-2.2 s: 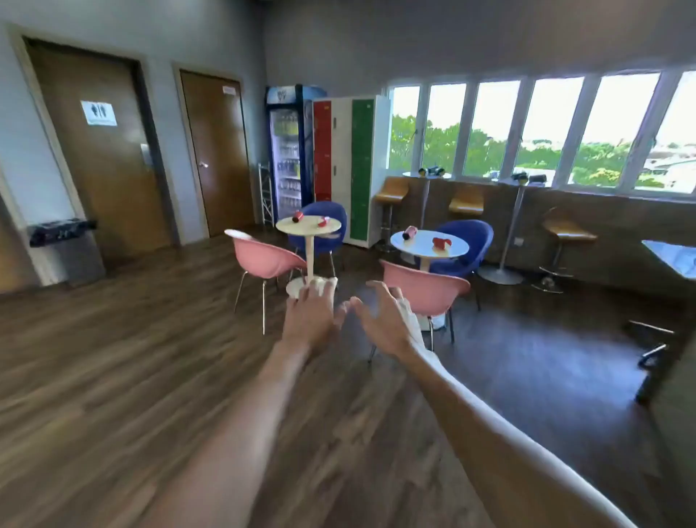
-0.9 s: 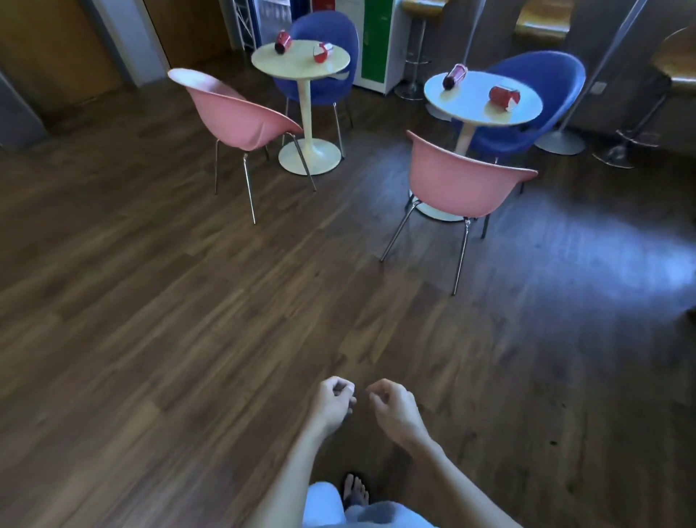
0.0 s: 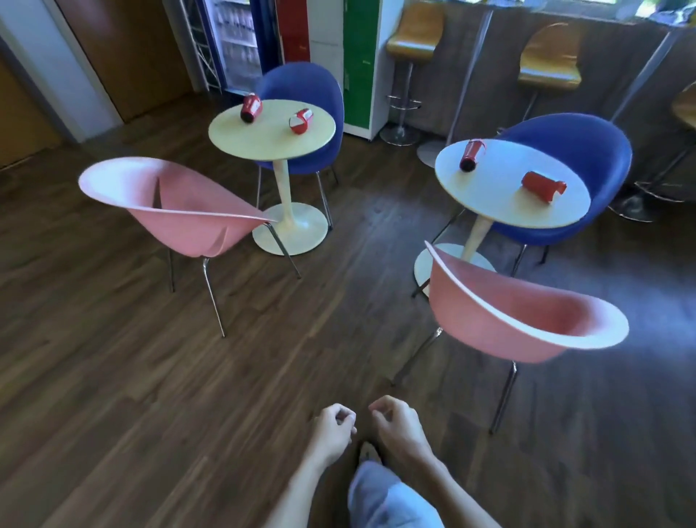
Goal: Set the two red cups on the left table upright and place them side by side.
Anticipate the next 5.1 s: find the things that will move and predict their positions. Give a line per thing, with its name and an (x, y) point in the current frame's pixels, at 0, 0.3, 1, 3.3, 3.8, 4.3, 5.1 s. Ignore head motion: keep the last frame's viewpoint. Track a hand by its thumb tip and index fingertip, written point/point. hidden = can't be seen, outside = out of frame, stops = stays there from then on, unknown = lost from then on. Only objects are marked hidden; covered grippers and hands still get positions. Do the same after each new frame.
red cup with white flip lid: (301, 121) (301, 121) (301, 121) hidden (278, 96) (275, 95) (272, 97)
left hand: (351, 419)/(355, 425) (340, 308)/(344, 308) (316, 160)/(318, 159) unknown
right hand: (376, 416)/(369, 420) (361, 293)/(355, 297) (327, 156)/(324, 160) unknown

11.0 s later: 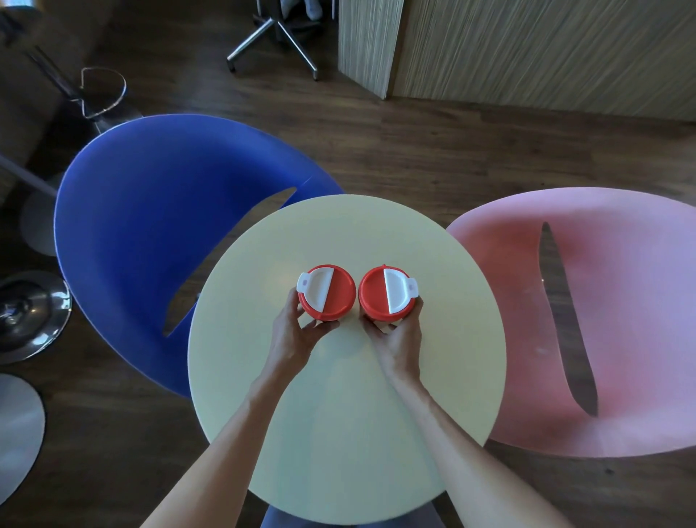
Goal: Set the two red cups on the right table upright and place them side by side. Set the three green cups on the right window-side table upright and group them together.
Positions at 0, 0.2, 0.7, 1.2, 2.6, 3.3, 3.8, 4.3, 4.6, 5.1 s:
left hand: (338, 323)/(319, 280) (341, 323)/(317, 282) (343, 321)/(314, 282) (335, 338)/(301, 293) outside outside outside (652, 101)/(649, 103) (559, 80)/(557, 80) (431, 38)/(432, 35)
right hand: (358, 317)/(401, 290) (357, 320)/(402, 293) (358, 323)/(399, 294) (358, 337)/(405, 295) outside outside outside (674, 92)/(674, 89) (573, 60)/(572, 61) (440, 18)/(436, 21)

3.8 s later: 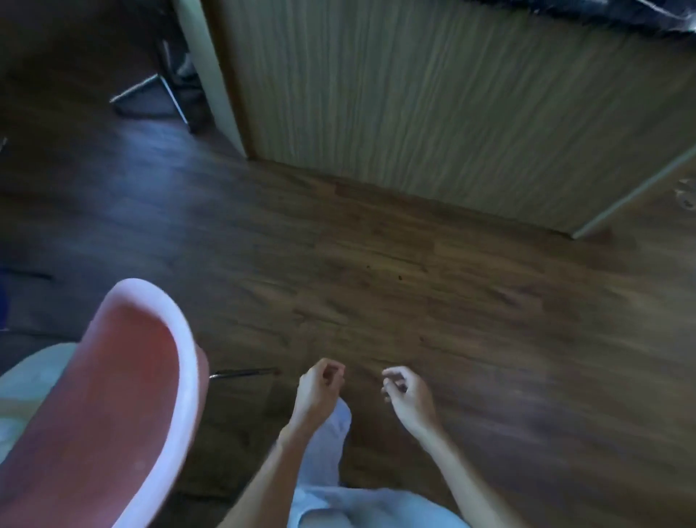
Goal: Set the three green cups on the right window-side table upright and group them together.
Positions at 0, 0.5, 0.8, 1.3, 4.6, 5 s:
left hand: (340, 373)/(345, 374) (222, 207)/(226, 208) (156, 170)/(160, 170) (54, 112)/(57, 109) outside outside
right hand: (387, 384)/(381, 381) (266, 201)/(258, 199) (198, 154)/(191, 154) (94, 95)/(91, 98) outside outside

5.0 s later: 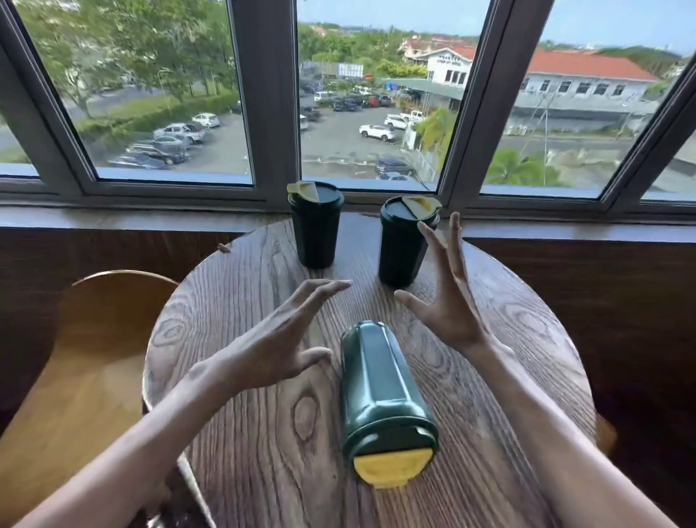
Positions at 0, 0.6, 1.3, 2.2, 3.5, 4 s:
green cup with yellow flip lid: (315, 224) (315, 224) (315, 224) (317, 225) (341, 233) (341, 233)
green cup with yellow flip lid: (406, 241) (406, 241) (406, 241) (406, 231) (403, 220) (403, 220)
green cup with yellow flip lid: (384, 401) (409, 321) (388, 308) (386, 310) (386, 310) (382, 273)
left hand: (336, 360)/(351, 282) (382, 354)/(402, 283) (382, 342)/(377, 285) (337, 244)/(311, 221) (362, 350)/(354, 296) (376, 299)/(369, 262)
right hand: (397, 289)/(426, 223) (435, 271)/(460, 237) (414, 328)/(401, 286) (395, 264)/(418, 221) (428, 338)/(415, 296) (398, 296)/(399, 260)

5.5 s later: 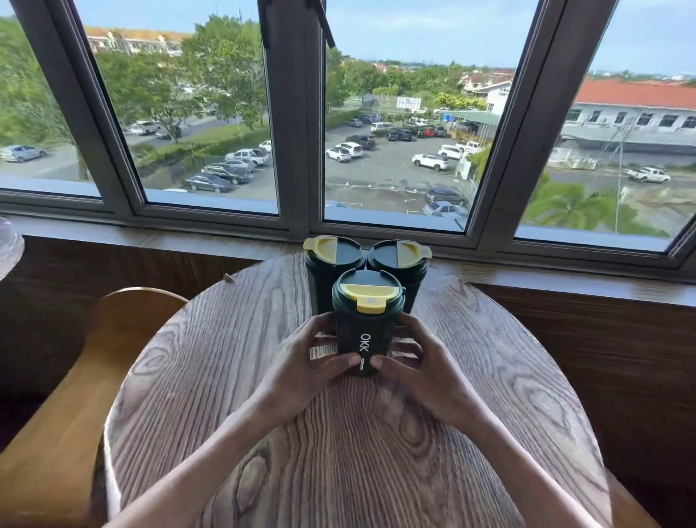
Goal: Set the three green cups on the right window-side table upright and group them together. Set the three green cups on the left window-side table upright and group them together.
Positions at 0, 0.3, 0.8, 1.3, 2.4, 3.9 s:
left hand: (360, 357)/(345, 317) (346, 374)/(329, 322) outside outside outside outside
right hand: (373, 362)/(384, 315) (379, 374)/(394, 348) (123, 466)/(118, 446) outside outside outside

